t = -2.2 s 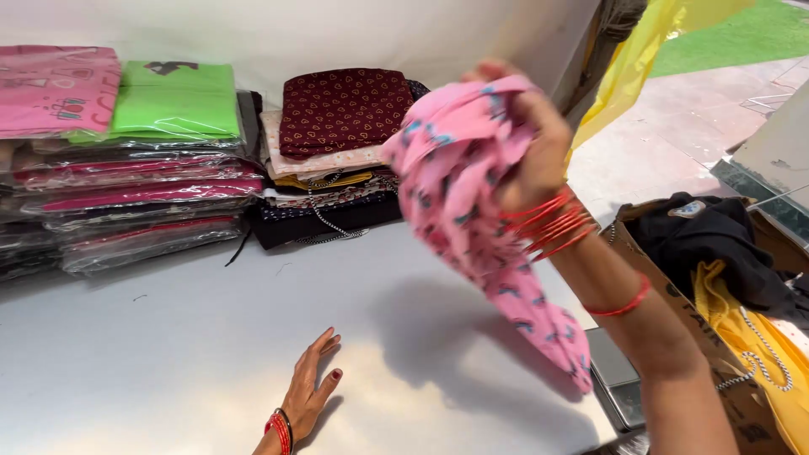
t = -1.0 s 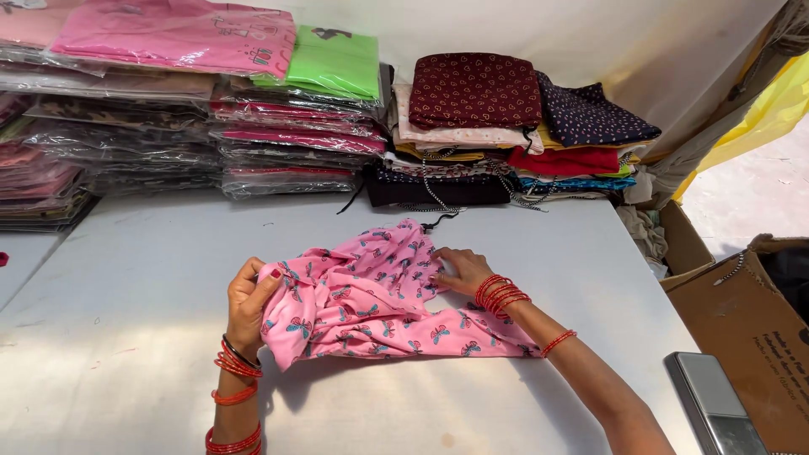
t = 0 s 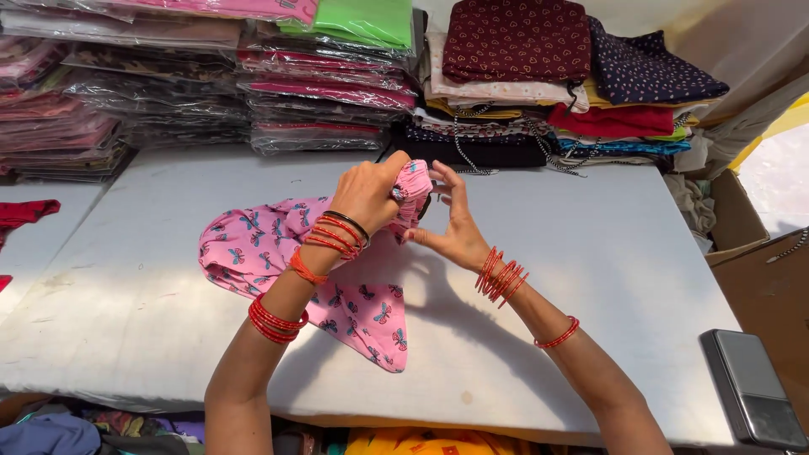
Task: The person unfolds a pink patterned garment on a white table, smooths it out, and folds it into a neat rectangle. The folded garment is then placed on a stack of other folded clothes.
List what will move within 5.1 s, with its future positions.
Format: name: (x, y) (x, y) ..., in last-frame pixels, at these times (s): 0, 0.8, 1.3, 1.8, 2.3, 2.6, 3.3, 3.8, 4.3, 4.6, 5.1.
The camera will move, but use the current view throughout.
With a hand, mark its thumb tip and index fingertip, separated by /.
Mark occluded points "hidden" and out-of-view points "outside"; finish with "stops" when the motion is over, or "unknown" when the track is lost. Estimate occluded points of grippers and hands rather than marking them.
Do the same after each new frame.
pink butterfly-print pants: (288, 246) (370, 225) (368, 236) (370, 225) (407, 279) (398, 288) (378, 242) (442, 178) (452, 132) (406, 142) (380, 251)
left hand: (395, 190)/(404, 162) (332, 136)/(316, 116) (336, 171)/(357, 121) (290, 129)/(298, 106) (418, 253)/(451, 225) (440, 209)/(437, 192) (523, 69)/(522, 52) unknown
right hand: (405, 233)/(434, 165) (513, 114)/(516, 115) (485, 129)/(484, 132) (543, 112)/(536, 113) (495, 138)/(497, 138) (467, 183)/(467, 174) (431, 196)/(472, 171) (362, 232)/(385, 187) (457, 179)/(448, 175) (617, 152)/(601, 143) (573, 211)/(572, 206)

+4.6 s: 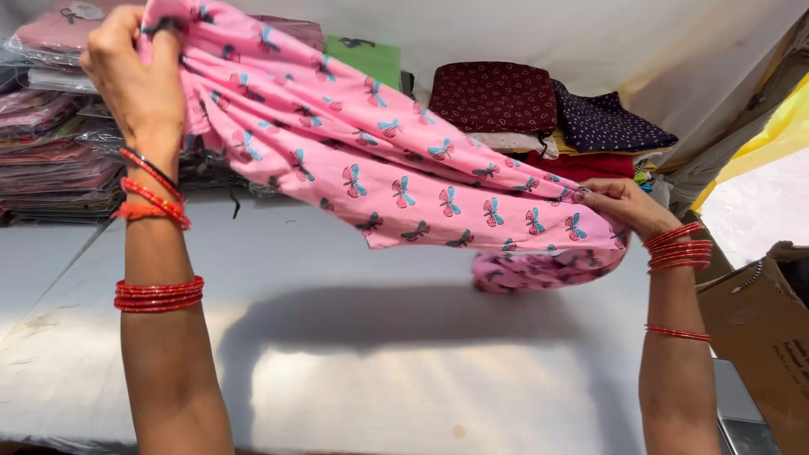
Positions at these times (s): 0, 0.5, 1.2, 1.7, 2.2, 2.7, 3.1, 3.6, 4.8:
pink butterfly-print pants: (398, 183) (372, 286) (388, 288) (390, 286) (376, 270) (379, 289) (353, 297) (359, 305) (365, 308)
left hand: (184, 59)/(174, 45) (190, 231)/(174, 229) (197, 248)/(184, 237) (216, 261)/(212, 227) (159, 250)/(167, 232) (164, 300)/(168, 293) (109, 305)/(114, 300) (148, 339)/(130, 338) (171, 336)/(166, 336)
right hand: (584, 193)/(571, 185) (551, 247)/(550, 242) (627, 241)/(622, 247) (550, 257)/(552, 242) (587, 235)/(585, 235) (577, 246)/(574, 239) (607, 258)/(605, 245) (628, 306)/(604, 297) (642, 335)/(633, 316)

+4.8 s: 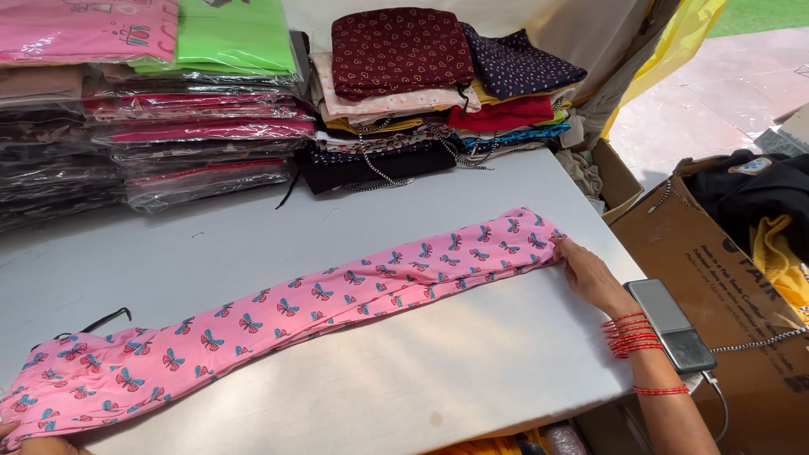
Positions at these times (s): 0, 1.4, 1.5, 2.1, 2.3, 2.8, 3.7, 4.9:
pink butterfly-print pants: (297, 310) (328, 287) (339, 249) (343, 259) (338, 259) (342, 287) (317, 290) (287, 288)
left hand: (59, 406)/(51, 409) outside outside (69, 361)/(81, 342) (58, 359)/(70, 342) (61, 402)/(69, 387) (418, 377)/(421, 356) (260, 358)/(254, 346)
right hand: (569, 266)/(559, 250) (640, 160)/(642, 155) (608, 152)/(610, 146) (581, 217)/(584, 213) (590, 216)/(592, 211) (614, 247)/(593, 240) (404, 153)/(401, 152) (569, 230)/(588, 237)

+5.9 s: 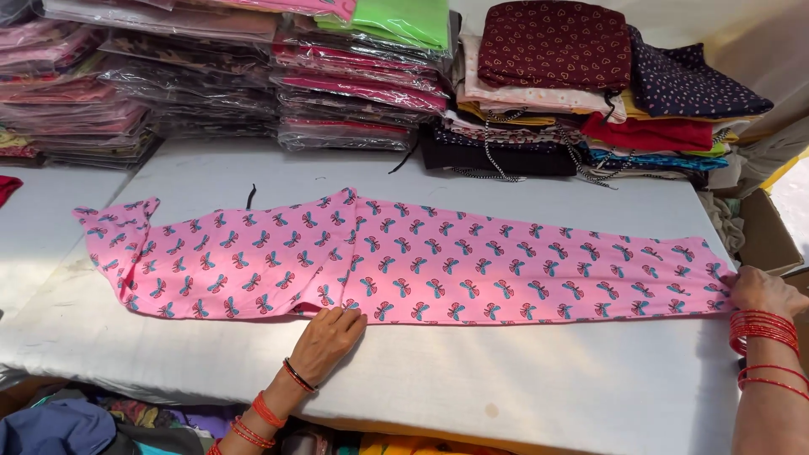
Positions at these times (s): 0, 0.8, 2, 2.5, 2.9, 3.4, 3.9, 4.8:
pink butterfly-print pants: (392, 262) (385, 291) (398, 290) (410, 287) (425, 288) (408, 286) (393, 286) (409, 265)
left hand: (348, 332)/(360, 315) (221, 282)/(228, 266) (209, 261)/(218, 261) (299, 195)/(285, 157) (245, 262)/(233, 259) (202, 301)/(171, 259) (346, 209)/(362, 200) (339, 198)/(336, 194)
right hand: (728, 274)/(741, 279) (620, 242)/(644, 224) (640, 252)/(643, 242) (642, 256)/(647, 237) (650, 252)/(658, 231) (662, 262)/(689, 249) (683, 262)/(705, 258) (708, 253)/(714, 249)

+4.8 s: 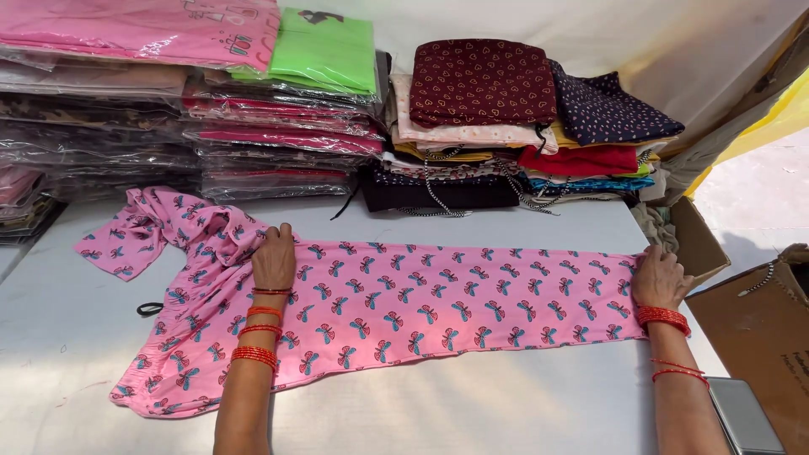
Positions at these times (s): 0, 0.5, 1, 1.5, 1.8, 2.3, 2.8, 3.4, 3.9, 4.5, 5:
pink butterfly-print pants: (367, 303) (375, 296) (375, 291) (375, 324) (384, 331) (395, 337) (380, 338) (376, 325) (390, 323) (387, 323) (376, 339)
left hand: (285, 240)/(282, 236) (271, 378)/(266, 345) (197, 381)/(209, 357) (164, 418)/(189, 387) (284, 338)/(293, 317) (362, 288)/(366, 260) (348, 280)/(345, 251) (253, 339)/(207, 317) (353, 309)/(340, 274) (327, 252)/(325, 231) (360, 290)/(364, 263)
right hand: (645, 258)/(649, 254) (647, 275)/(687, 278) (671, 295)/(694, 283) (680, 311)/(701, 299) (579, 275)/(586, 246) (576, 286)/(602, 263) (654, 274)/(700, 269) (631, 279)/(674, 275) (485, 312)/(493, 276) (378, 451)/(347, 407) (402, 297)/(401, 265)

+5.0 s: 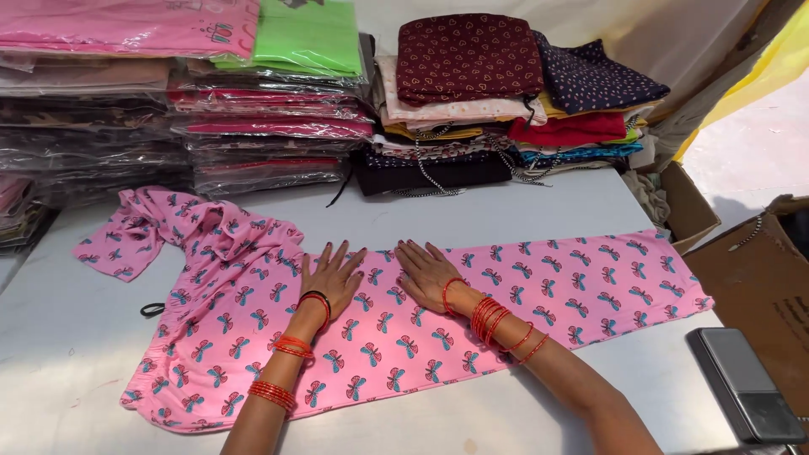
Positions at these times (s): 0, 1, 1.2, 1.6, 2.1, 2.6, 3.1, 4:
pink butterfly-print pants: (379, 322) (391, 309) (391, 302) (359, 326) (370, 318) (382, 314) (383, 321) (404, 307)
left hand: (359, 275)/(363, 248) (293, 272)/(282, 252) (239, 282)/(228, 275) (238, 282)/(215, 261) (248, 289)/(227, 274) (237, 281)/(216, 272) (238, 277)/(237, 245) (192, 276)/(197, 244)
right hand: (402, 279)/(400, 247) (636, 234)/(671, 219) (573, 210)/(589, 191) (234, 232)/(214, 226) (173, 208)/(173, 202) (476, 135)/(470, 139) (329, 270)/(314, 242) (556, 234)/(555, 216)

